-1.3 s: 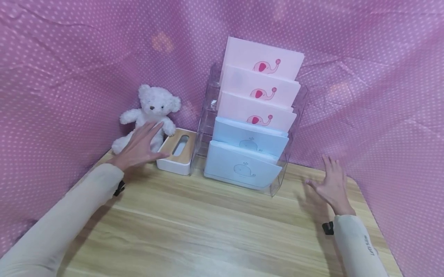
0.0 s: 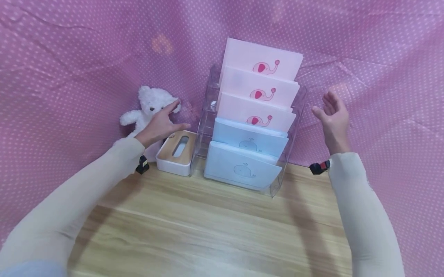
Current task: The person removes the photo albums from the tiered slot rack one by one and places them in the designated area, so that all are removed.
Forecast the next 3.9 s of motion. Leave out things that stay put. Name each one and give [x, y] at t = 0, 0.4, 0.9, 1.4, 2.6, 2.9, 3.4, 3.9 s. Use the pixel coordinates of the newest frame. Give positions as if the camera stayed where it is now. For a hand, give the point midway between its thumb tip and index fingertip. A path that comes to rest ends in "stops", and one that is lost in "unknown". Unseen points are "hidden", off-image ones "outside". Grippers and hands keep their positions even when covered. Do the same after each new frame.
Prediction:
left hand: [181, 113] [187, 112] [193, 111] [197, 112] [199, 119] stops
right hand: [317, 100] [304, 81] [295, 70] [291, 68] [280, 66] [283, 63] [287, 56] [289, 52]

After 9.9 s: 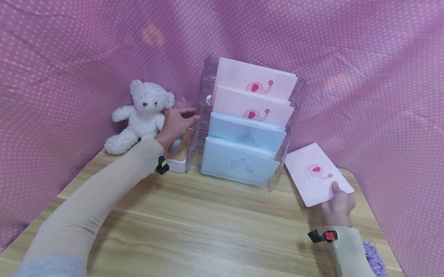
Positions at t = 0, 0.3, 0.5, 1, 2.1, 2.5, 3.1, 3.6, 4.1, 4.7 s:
pink elephant photo album: hidden [314, 176] [308, 175] [301, 178] stops

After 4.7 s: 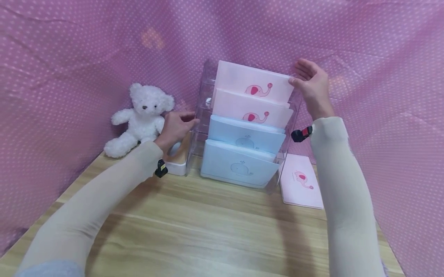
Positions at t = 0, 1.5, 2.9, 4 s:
pink elephant photo album: [253, 87] [252, 87] [255, 83] [291, 70]
right hand: [290, 71] [266, 81] [271, 76] [313, 66]

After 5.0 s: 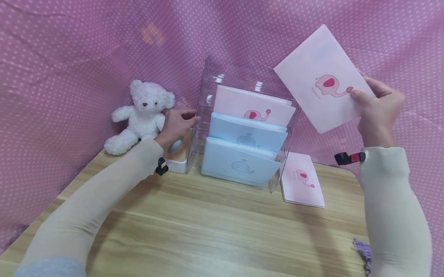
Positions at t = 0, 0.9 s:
pink elephant photo album: [324, 80] [341, 112]
right hand: [350, 84] [370, 118]

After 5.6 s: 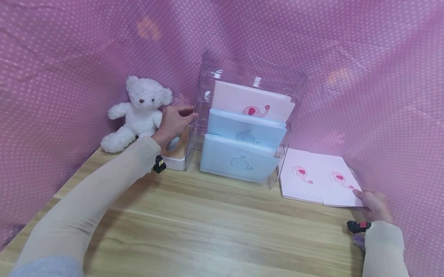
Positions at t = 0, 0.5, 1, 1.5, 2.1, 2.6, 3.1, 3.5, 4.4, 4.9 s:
right hand: [351, 193] [354, 192] [352, 188] [357, 176] [355, 141] [343, 118] [322, 102] [298, 92] [275, 94] [262, 100]

